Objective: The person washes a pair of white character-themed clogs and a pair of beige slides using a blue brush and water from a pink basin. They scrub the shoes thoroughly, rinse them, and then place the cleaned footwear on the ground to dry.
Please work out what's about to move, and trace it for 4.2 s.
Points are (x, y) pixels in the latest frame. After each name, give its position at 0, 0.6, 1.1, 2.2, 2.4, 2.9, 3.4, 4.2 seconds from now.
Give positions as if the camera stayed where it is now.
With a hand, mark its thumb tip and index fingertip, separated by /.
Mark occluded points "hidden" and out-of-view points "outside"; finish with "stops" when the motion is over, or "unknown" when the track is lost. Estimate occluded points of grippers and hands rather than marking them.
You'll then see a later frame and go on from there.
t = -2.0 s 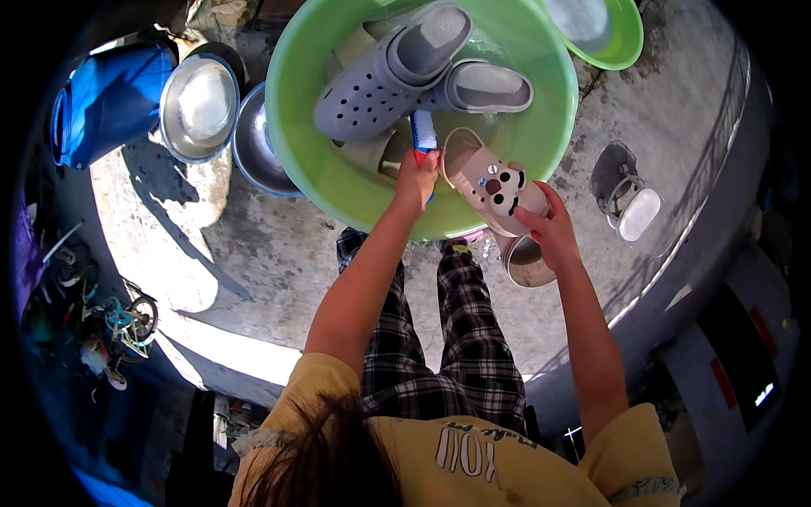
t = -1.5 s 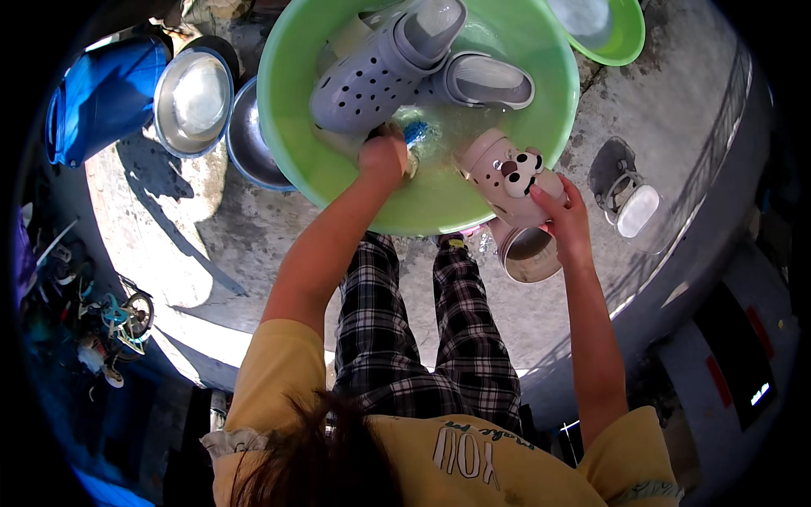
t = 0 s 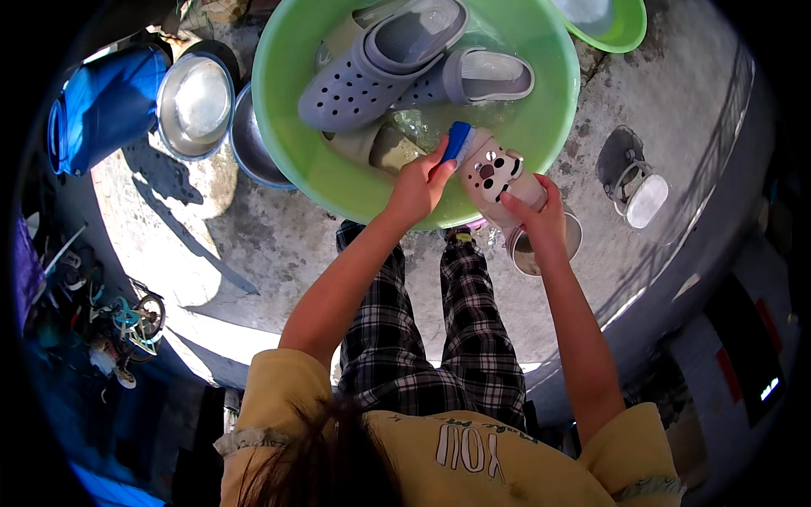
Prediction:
blue and red scrub brush: (451, 150) (493, 188) (414, 130) (466, 168) (432, 178) (443, 149) (427, 189) (398, 126)
white cartoon-face clog with blue charm: (499, 180) (500, 152) (499, 154) (494, 180) (492, 178) (492, 179) (499, 168) (481, 173)
left hand: (449, 156)/(447, 140) (478, 203)/(482, 172) (415, 133)/(414, 135) (460, 185)/(463, 157) (415, 193)/(428, 167) (447, 161)/(441, 138) (419, 205)/(418, 176) (404, 137)/(401, 120)
right hand: (503, 199)/(535, 178) (547, 162)/(531, 164) (547, 161)/(529, 162) (508, 196)/(525, 178) (512, 194)/(527, 178) (513, 191)/(526, 176) (515, 193)/(538, 159) (509, 211)/(513, 157)

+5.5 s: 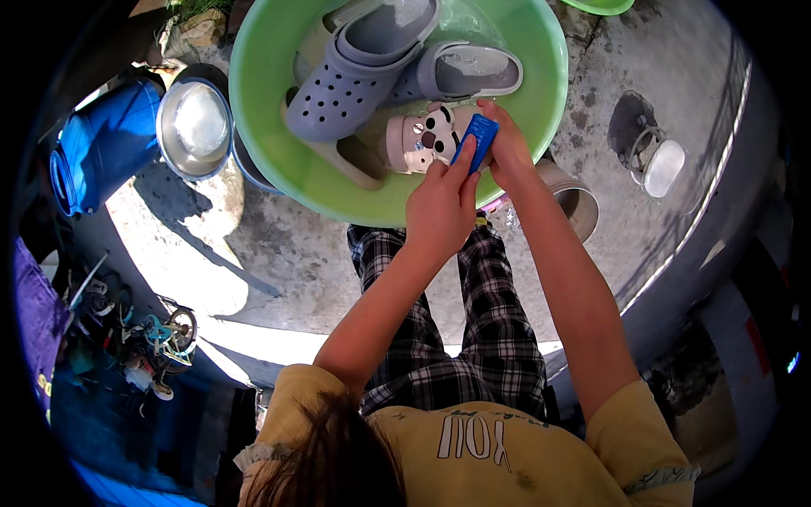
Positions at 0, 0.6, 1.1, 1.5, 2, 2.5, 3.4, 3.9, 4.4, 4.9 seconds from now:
blue and red scrub brush: (473, 150) (389, 122) (382, 119) (388, 125) (384, 107) (383, 133) (340, 215) (427, 247) (436, 137) (450, 127)
white cartoon-face clog with blue charm: (431, 139) (438, 135) (437, 137) (453, 110) (441, 109) (499, 118) (637, 238) (538, 211) (462, 157) (460, 150)
left hand: (472, 179)/(468, 144) (408, 145)/(381, 114) (383, 133)/(371, 134) (404, 136)/(390, 144) (401, 130)/(385, 128) (392, 146)/(394, 148) (356, 231)/(363, 227) (414, 255)/(416, 249) (447, 165)/(450, 150) (444, 147)/(437, 134)
right hand: (489, 107)/(477, 106) (481, 94)/(479, 94) (439, 88)/(449, 86) (444, 116)/(493, 108) (434, 117)/(447, 127) (481, 139)/(500, 135) (608, 229)/(628, 211) (529, 218)/(539, 216) (475, 157)/(462, 150) (467, 181)/(458, 164)

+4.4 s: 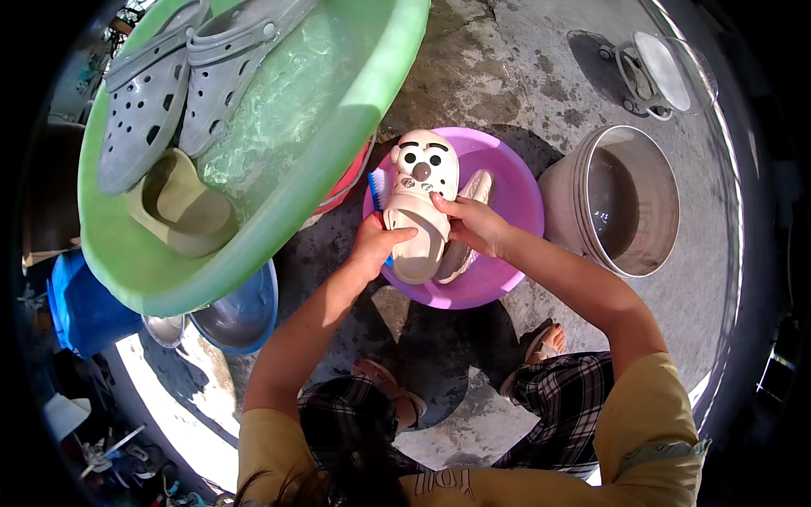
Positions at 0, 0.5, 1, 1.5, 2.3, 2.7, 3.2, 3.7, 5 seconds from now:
blue and red scrub brush: (379, 203) (401, 187) (397, 198) (427, 199) (362, 236) (356, 239) (352, 242) (370, 202) (423, 195)
white cartoon-face clog with blue charm: (419, 203) (425, 205) (420, 245) (460, 233) (460, 233) (453, 222) (465, 204) (484, 174) (472, 204)
white cartoon-face clog: (466, 226) (469, 230) (469, 225) (501, 176) (413, 207) (402, 210) (397, 218) (405, 211) (458, 258)
left hand: (416, 233)/(413, 214) (410, 219)/(391, 207) (422, 223)/(411, 217) (420, 217)/(414, 218) (371, 197)/(395, 194) (369, 198)/(386, 196) (365, 204)/(384, 202) (383, 201)/(397, 194) (413, 213)/(412, 187)
right hand: (437, 192)/(429, 204) (473, 253)/(445, 236) (486, 229)/(479, 186) (509, 166)/(511, 142) (510, 177)/(516, 168) (463, 216)/(468, 210) (470, 200)/(483, 196) (483, 191)/(509, 174) (476, 206)/(480, 208)

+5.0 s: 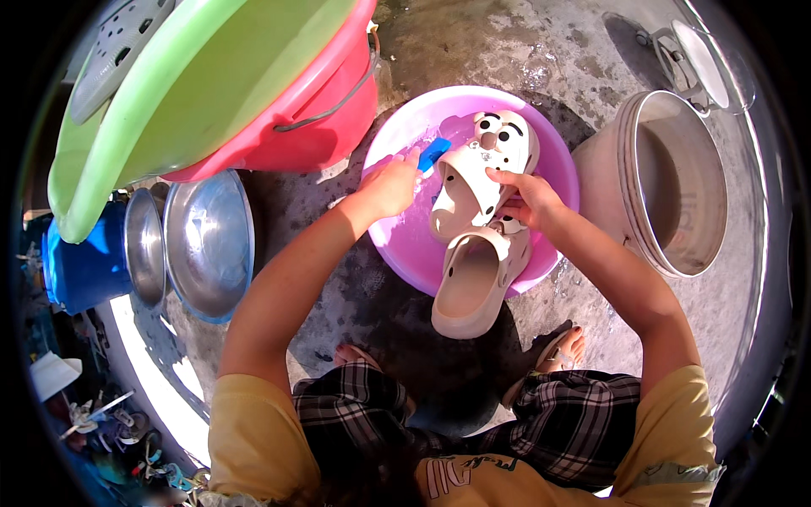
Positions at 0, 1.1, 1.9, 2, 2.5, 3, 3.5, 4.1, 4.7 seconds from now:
blue and red scrub brush: (428, 158) (435, 154) (422, 160) (457, 145) (419, 153) (484, 118) (424, 167) (461, 136) (479, 142)
white cartoon-face clog with blue charm: (485, 171) (535, 166) (531, 166) (536, 169) (533, 165) (525, 173) (528, 170) (513, 170) (534, 162)
left hand: (415, 179)/(416, 149) (425, 179)/(424, 149) (432, 167)/(428, 146) (456, 155)/(454, 141) (418, 181)/(417, 149) (482, 128)/(473, 105) (415, 186)/(408, 161) (446, 156)/(458, 146) (475, 153)/(472, 137)
right hand: (491, 173)/(495, 179) (549, 191)/(598, 134) (549, 181)/(588, 135) (554, 181)/(592, 147) (551, 174)/(591, 148) (539, 199)/(581, 150) (547, 187)/(589, 161) (534, 207)/(565, 143) (551, 177)/(593, 136)

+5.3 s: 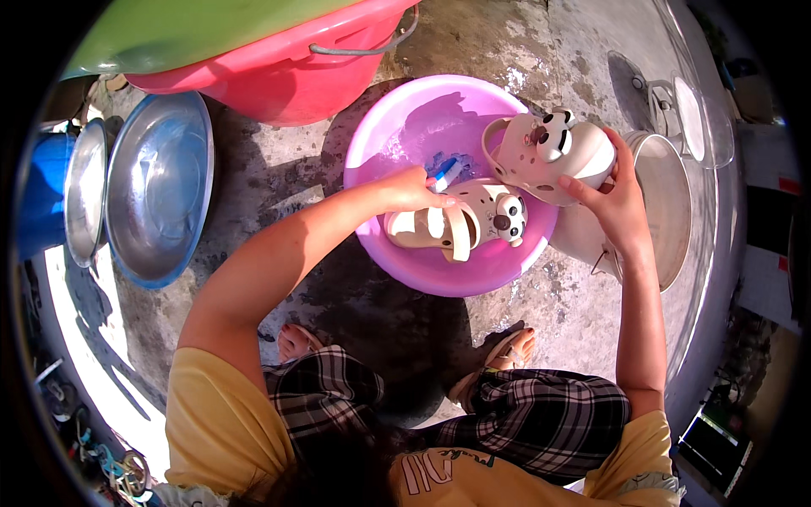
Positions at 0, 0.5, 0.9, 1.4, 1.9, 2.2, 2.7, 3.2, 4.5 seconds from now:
blue and red scrub brush: (441, 176) (378, 111) (366, 108) (469, 91) (428, 86) (430, 167) (383, 103) (276, 120) (259, 111)
white cartoon-face clog with blue charm: (551, 156) (437, 123) (429, 123) (509, 168) (510, 174) (519, 165) (557, 155) (499, 167) (456, 218)
white cartoon-face clog: (456, 218) (427, 211) (427, 211) (427, 211) (427, 211) (442, 199) (401, 146) (371, 147) (400, 147)
left hand: (448, 198)/(426, 189) (380, 127)/(381, 127) (373, 124)/(368, 113) (463, 119)/(445, 99) (457, 119)/(434, 101) (415, 197)/(416, 177) (339, 131)/(347, 111) (284, 156)/(275, 115) (289, 152)/(280, 122)
right hand: (563, 180)/(603, 135) (446, 182)/(451, 94) (444, 161)/(451, 100) (535, 101)/(484, 110) (532, 127)/(490, 131) (560, 110)/(505, 119) (586, 139)/(562, 134) (518, 144)/(504, 145) (475, 204)/(453, 205)

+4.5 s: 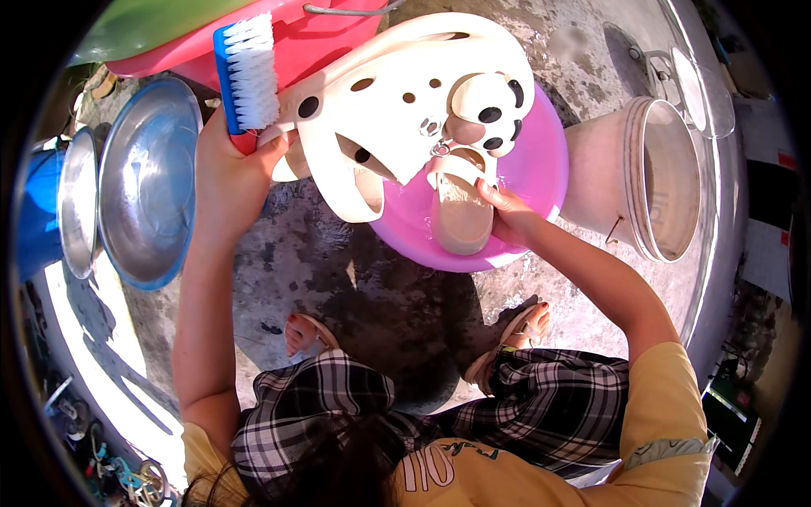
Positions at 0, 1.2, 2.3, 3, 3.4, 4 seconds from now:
blue and red scrub brush: (246, 91) (292, 108) (265, 105) (254, 104) (270, 100) (278, 125)
white cartoon-face clog with blue charm: (463, 193) (583, 82) (453, 156) (468, 165) (451, 173) (536, 99)
white cartoon-face clog: (403, 112) (390, 120) (365, 103) (358, 96) (373, 101) (396, 87)
left hand: (281, 131)/(270, 101) (316, 147)/(300, 121) (297, 138)/(277, 113) (291, 138)/(269, 115) (305, 134)/(282, 116) (325, 144)/(322, 120)
right hand: (483, 177)/(458, 180) (562, 131)/(583, 92) (474, 171)/(484, 174) (464, 114)/(459, 129) (468, 115)/(455, 138) (569, 101)/(574, 103)

